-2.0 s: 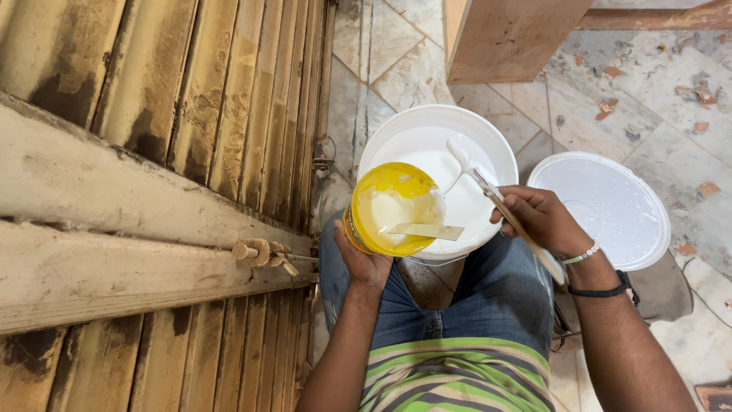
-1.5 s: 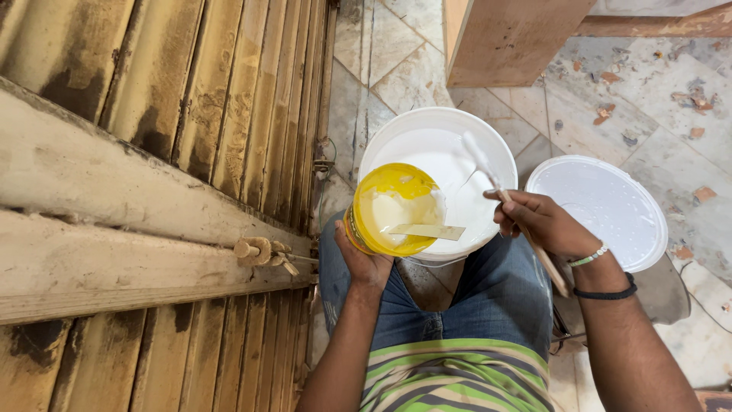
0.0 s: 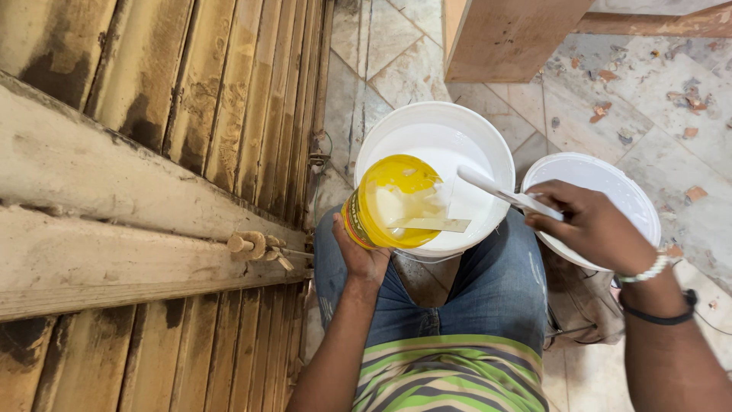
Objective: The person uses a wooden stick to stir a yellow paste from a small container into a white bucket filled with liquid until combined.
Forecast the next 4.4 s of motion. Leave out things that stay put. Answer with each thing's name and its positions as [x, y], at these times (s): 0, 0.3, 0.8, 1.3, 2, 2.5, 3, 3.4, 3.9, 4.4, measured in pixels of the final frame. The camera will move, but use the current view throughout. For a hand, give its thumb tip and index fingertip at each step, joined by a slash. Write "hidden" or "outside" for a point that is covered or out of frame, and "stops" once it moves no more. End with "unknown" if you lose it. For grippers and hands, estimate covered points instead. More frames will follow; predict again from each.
small yellow container: [395, 203] [395, 202] [399, 201] [395, 199] [380, 223] [385, 221] [385, 221] [387, 204] [386, 182] [388, 186]
wooden stirring stick: [535, 206] [477, 200] [526, 213] [527, 196] [555, 189] [490, 198] [516, 196] [509, 205] [510, 209] [509, 201]
left hand: [333, 214]/[369, 190] [334, 216]/[370, 191] [333, 212]/[370, 191] [334, 214]/[370, 190] [327, 226]/[357, 196] [330, 225]/[362, 197] [330, 222]/[363, 195] [330, 219]/[361, 190] [323, 200]/[361, 171] [326, 199]/[360, 171]
right hand: [530, 222]/[527, 196] [471, 214]/[467, 185] [514, 223]/[504, 196] [525, 207]/[513, 180] [540, 190]/[532, 175] [458, 192]/[451, 188] [511, 201]/[504, 181] [508, 206]/[496, 194] [512, 194]/[494, 192] [512, 191]/[492, 186]

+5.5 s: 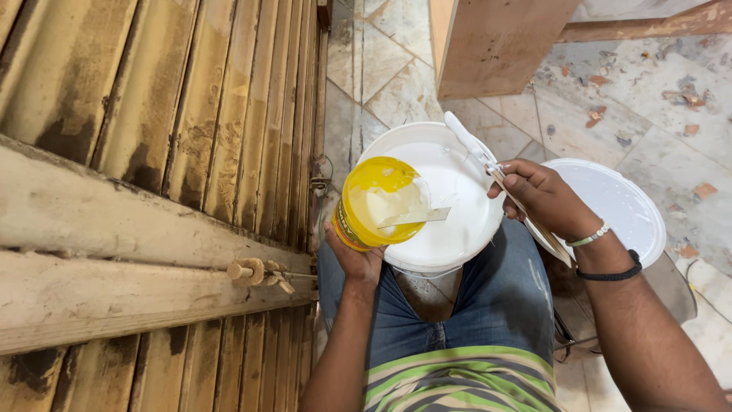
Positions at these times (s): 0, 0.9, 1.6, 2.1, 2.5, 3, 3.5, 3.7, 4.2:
wooden stirring stick: [509, 192] [502, 196] [483, 205] [532, 196] [497, 196] [480, 183] [498, 201] [499, 205] [468, 201]
left hand: [322, 223]/[353, 195] [325, 214]/[360, 190] [333, 212]/[366, 192] [327, 217]/[362, 192] [324, 218]/[359, 192] [321, 219]/[358, 192] [323, 217]/[363, 193] stops
right hand: [507, 178]/[491, 178] [487, 207]/[478, 189] [481, 201]/[475, 215] [527, 206]/[531, 208] [471, 199]/[478, 199] [484, 190]/[479, 183] [496, 193]/[482, 194] [485, 199]/[480, 200] [472, 200]/[457, 198]

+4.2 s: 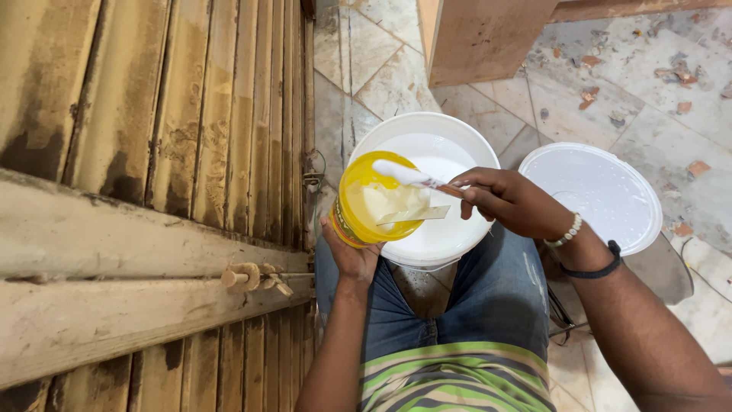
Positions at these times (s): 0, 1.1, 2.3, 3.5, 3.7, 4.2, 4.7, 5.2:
wooden stirring stick: [463, 193] [487, 185] [505, 184] [493, 170] [510, 175] [512, 187] [460, 186] [519, 197]
left hand: [319, 217]/[354, 190] [323, 217]/[359, 191] [319, 215]/[355, 187] [318, 217]/[353, 188] [318, 216]/[355, 187] [318, 216]/[355, 188] [318, 220]/[342, 196] [344, 201]/[339, 193]
right hand: [467, 193]/[451, 191] [477, 196]/[467, 178] [491, 191]/[493, 182] [498, 172]/[493, 161] [506, 176]/[501, 168] [509, 167]/[483, 175] [461, 197]/[449, 178] [516, 208]/[501, 185]

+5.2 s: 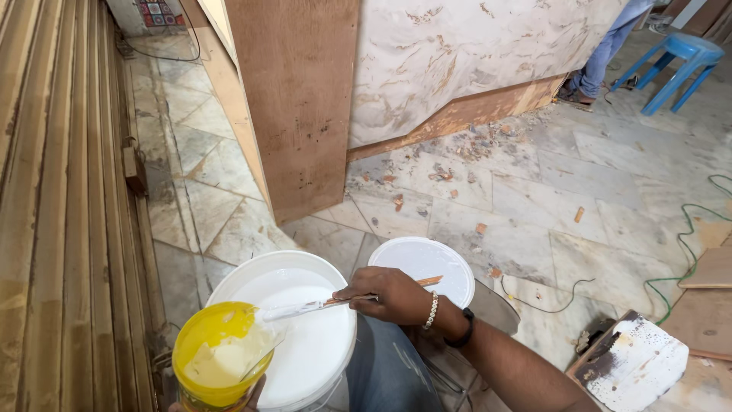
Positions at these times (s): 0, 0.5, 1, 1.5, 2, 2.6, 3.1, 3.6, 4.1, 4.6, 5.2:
wooden stirring stick: [352, 298] [314, 305] [346, 285] [313, 313] [353, 295] [354, 275] [329, 301] [332, 281] [333, 285] stops
left hand: [197, 366]/[194, 356] [194, 369]/[194, 356] [196, 368]/[201, 352] [195, 366]/[202, 349] [194, 369]/[205, 349] [184, 375]/[202, 350] [181, 376]/[203, 346] [171, 383]/[198, 350] [166, 388]/[198, 350] [173, 392]/[197, 352] [159, 408]/[194, 356]
right hand: [354, 308]/[334, 294] [318, 317]/[298, 304] [349, 297]/[333, 286] [327, 308]/[301, 301] [362, 292]/[339, 289] [349, 283]/[334, 273] [314, 317]/[308, 319] [328, 285]/[324, 278] [332, 288]/[324, 282] [327, 294]/[315, 285] [327, 281]/[316, 289]

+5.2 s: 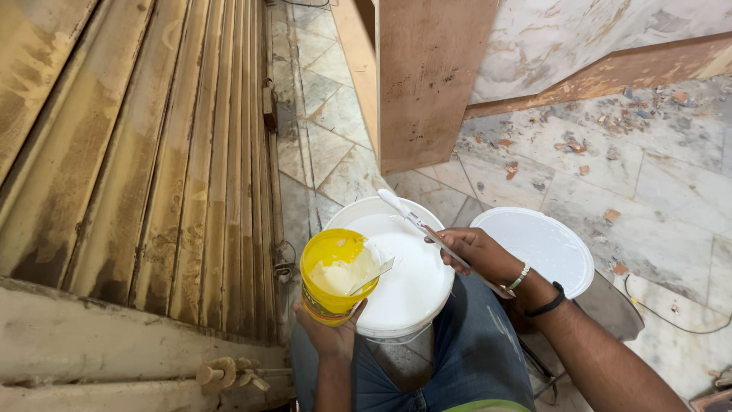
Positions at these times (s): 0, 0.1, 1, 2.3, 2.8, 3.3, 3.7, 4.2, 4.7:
wooden stirring stick: [446, 246] [448, 246] [441, 247] [449, 243] [430, 255] [449, 237] [424, 248] [474, 240] [428, 252]
right hand: [444, 237]/[429, 242] [446, 237]/[430, 236] [439, 252]/[428, 242] [452, 254]/[441, 233] [434, 257]/[419, 244] [456, 240]/[442, 229] [428, 258]/[412, 241] [460, 240]/[454, 227] [411, 257]/[410, 259]

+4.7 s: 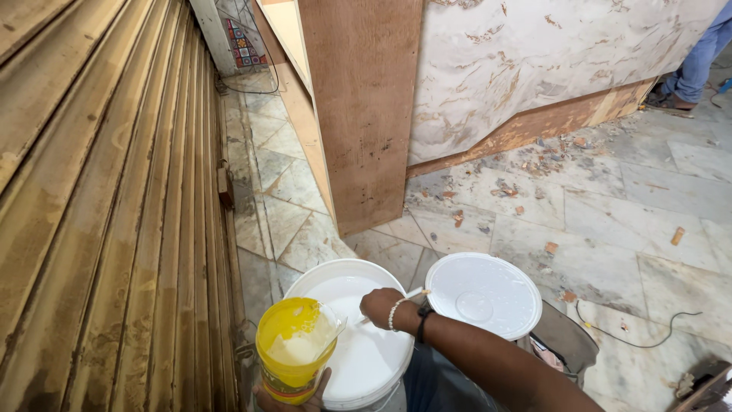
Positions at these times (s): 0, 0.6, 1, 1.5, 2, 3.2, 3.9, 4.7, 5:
wooden stirring stick: [389, 306] [398, 298] [393, 300] [394, 303] [393, 301] [400, 299] [359, 303] [408, 303] [420, 296]
left hand: [252, 382]/[274, 355] [253, 381]/[280, 349] [252, 380]/[276, 351] [250, 381]/[273, 350] [251, 380]/[276, 350] [255, 384]/[277, 353] [251, 384]/[280, 348] [251, 379]/[286, 346] [251, 376]/[285, 341]
right hand: [373, 314]/[374, 316] [401, 304]/[394, 295] [398, 309]/[390, 294] [392, 311]/[386, 299] [393, 310]/[385, 296] [396, 297]/[386, 289] [361, 309]/[347, 299] [398, 313]/[384, 303] [408, 306]/[395, 296]

